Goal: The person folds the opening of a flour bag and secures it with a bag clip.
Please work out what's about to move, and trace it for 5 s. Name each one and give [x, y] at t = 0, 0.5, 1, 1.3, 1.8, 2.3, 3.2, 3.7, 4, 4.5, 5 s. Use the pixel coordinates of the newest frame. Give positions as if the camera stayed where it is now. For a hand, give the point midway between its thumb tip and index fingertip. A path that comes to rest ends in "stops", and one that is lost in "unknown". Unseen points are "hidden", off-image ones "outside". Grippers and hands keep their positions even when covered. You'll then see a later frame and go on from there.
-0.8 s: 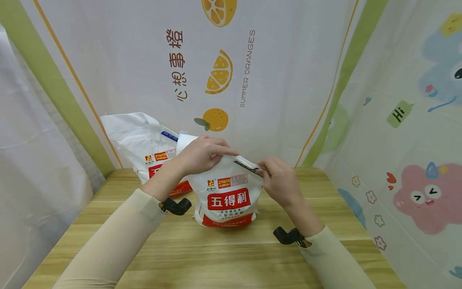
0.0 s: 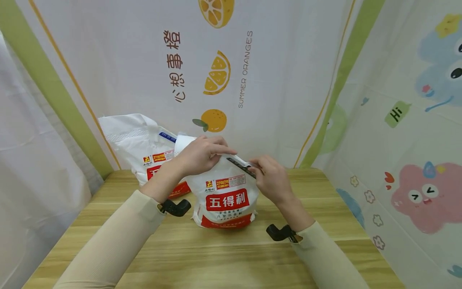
left hand: [225, 155] [225, 154] [228, 158] [230, 156] [234, 153] [234, 148] [227, 141] [221, 136] [220, 136] [196, 135] [179, 153]
right hand: [246, 167] [245, 166] [255, 172] [259, 182] stops

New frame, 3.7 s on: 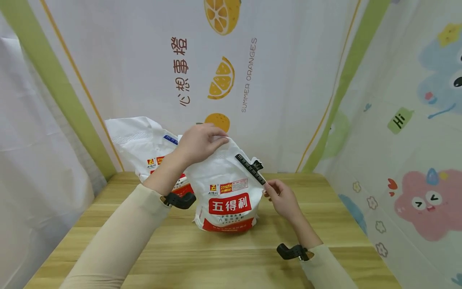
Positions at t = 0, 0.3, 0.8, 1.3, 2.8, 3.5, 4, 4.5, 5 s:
left hand: [225, 140] [224, 139] [200, 138] [183, 155] [195, 182] [187, 167] [193, 180] [195, 184] [194, 184]

